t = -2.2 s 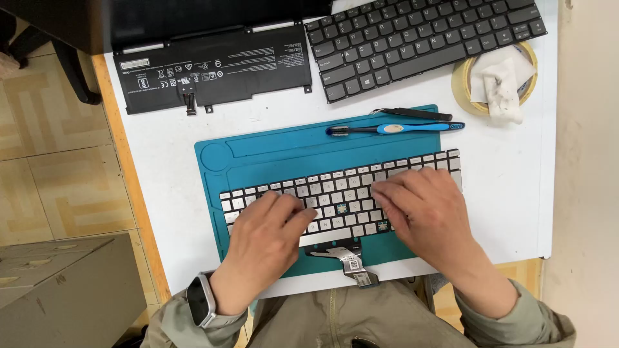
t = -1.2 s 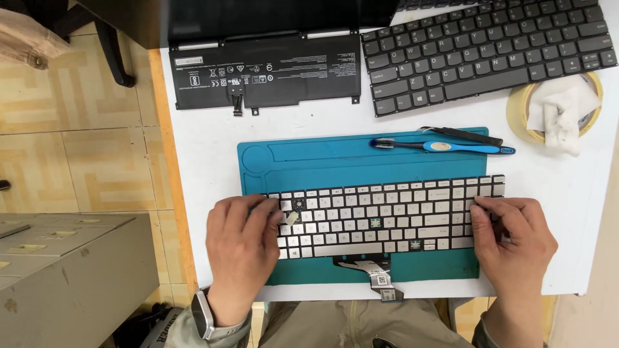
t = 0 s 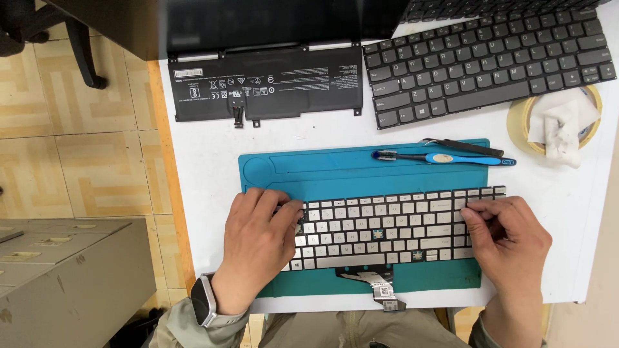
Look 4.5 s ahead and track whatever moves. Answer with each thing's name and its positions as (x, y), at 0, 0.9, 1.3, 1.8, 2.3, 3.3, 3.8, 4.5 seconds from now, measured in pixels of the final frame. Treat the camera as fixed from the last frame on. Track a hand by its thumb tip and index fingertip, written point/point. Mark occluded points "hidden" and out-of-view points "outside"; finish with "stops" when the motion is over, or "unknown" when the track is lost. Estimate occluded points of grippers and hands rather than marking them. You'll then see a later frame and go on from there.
left hand: (291, 210)/(299, 205) (284, 209)/(293, 213) (282, 196)/(289, 201) (276, 190)/(288, 195) (290, 191)/(297, 193) (291, 198)/(300, 192) (287, 212)/(295, 221) (301, 207)/(298, 212)

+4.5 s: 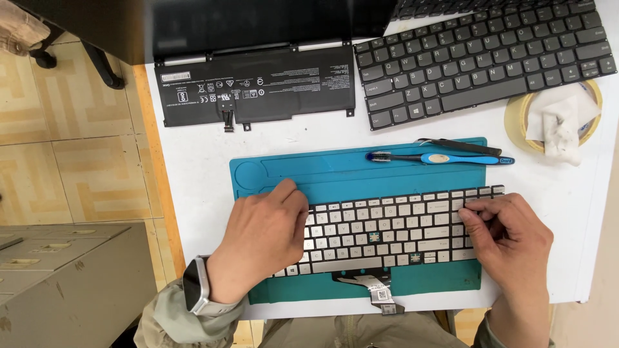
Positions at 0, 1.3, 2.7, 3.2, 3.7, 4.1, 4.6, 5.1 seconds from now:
left hand: (296, 212)/(293, 218) (291, 226)/(301, 224) (295, 228)/(311, 227) (303, 221)/(306, 219) (307, 208)/(307, 213) (277, 207)/(281, 203) (266, 248)/(254, 227) (256, 245)/(248, 228)
right hand: (464, 211)/(469, 211) (464, 211)/(470, 210) (464, 210)/(471, 214) (465, 210)/(470, 212) (465, 210)/(471, 209) (465, 211)/(469, 206) (342, 193)/(330, 198) (328, 197)/(331, 197)

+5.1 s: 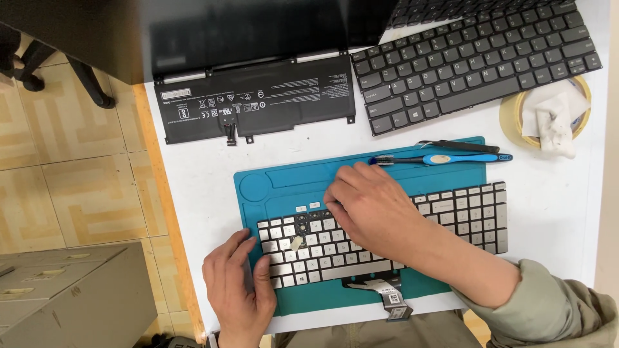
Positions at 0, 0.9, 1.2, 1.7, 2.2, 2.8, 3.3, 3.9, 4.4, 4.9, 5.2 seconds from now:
black tweezers: (460, 147) (460, 147) (460, 147) (460, 147) (460, 147) (459, 146) (470, 162) (384, 198) (378, 201) stops
left hand: (262, 258)/(254, 241) (295, 206)/(295, 207) (304, 208)/(305, 205) (311, 208)/(309, 208) (286, 205)/(301, 200) (258, 211)/(272, 202) (262, 206)/(269, 198) (257, 201)/(264, 193) (271, 202)/(278, 196) (325, 228)/(324, 217) (324, 227)/(323, 218)
right hand: (331, 205)/(334, 204) (331, 203)/(336, 204) (333, 198)/(333, 199) (330, 205)/(334, 206) (345, 215)/(347, 214) (447, 154)/(452, 129) (455, 174)/(463, 150) (375, 198)/(366, 199) (369, 200)/(364, 201) stops

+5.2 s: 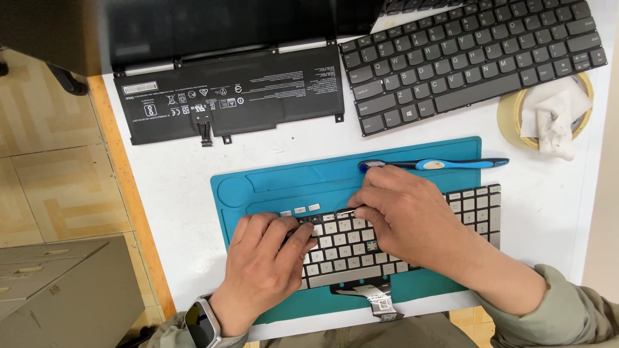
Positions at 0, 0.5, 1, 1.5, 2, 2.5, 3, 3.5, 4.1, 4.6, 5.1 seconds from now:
blue and black toothbrush: (434, 164) (434, 164) (434, 174) (426, 181) (425, 183) (426, 182) (436, 162) stops
black tweezers: (368, 207) (365, 206) (365, 208) (364, 206) (378, 187) (395, 165) (401, 140) stops
left hand: (309, 236)/(308, 226) (286, 244)/(317, 224) (288, 240)/(317, 224) stops
right hand: (361, 207)/(353, 206) (361, 207)/(358, 210) (359, 212)/(356, 210) (361, 208)/(358, 209) (386, 227)/(362, 223) (391, 160)/(375, 156) (420, 154)/(395, 158) (330, 218)/(335, 219) (335, 214)/(341, 219) (337, 210)/(342, 217) (330, 216)/(334, 214)

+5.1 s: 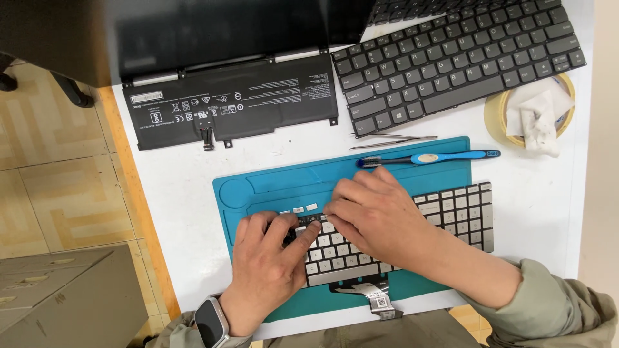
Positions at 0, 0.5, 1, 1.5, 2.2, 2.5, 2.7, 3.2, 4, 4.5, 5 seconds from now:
small rectangular silver keycap: (298, 210) (298, 210) (298, 210) (298, 210) (298, 210) (298, 210) (298, 210) (313, 200) (300, 210) (288, 211) (294, 211)
small rectangular silver keycap: (325, 217) hidden hidden hidden hidden hidden (330, 204) (328, 204) (326, 208) (311, 212) (322, 209)
left hand: (286, 237)/(316, 222) (286, 240)/(315, 223) (298, 220)/(323, 217) (304, 216)/(311, 229) (303, 204)/(320, 218) (313, 204)/(325, 207) (282, 197)/(301, 195) (304, 204)/(304, 204) (297, 207)/(296, 210) (283, 215)/(278, 214) (299, 215)/(293, 216)
right hand: (327, 214)/(331, 213) (339, 207)/(342, 222) (420, 214)/(416, 206) (423, 200)/(418, 195) (423, 201)/(415, 194) (420, 202)/(413, 197) (422, 207)/(416, 202) (334, 203)/(333, 202) (333, 205)/(331, 206) (327, 211)/(332, 211) (326, 209)/(331, 211)

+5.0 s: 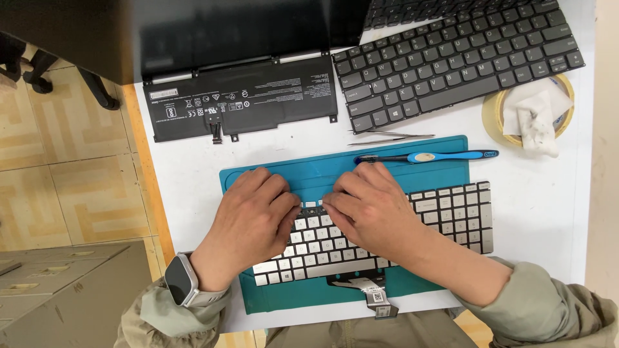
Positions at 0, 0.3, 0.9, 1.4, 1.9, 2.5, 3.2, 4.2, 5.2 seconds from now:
left hand: (298, 206)/(292, 207) (294, 206)/(292, 204) (288, 238)/(280, 227) (293, 240)/(287, 230) stops
right hand: (324, 202)/(329, 204) (341, 195)/(341, 194) (341, 205)/(346, 210) (340, 206)/(344, 207) (357, 201)/(346, 198) (352, 205)/(344, 201) (340, 206)/(344, 212) (338, 210)/(342, 208) (353, 201)/(339, 206)

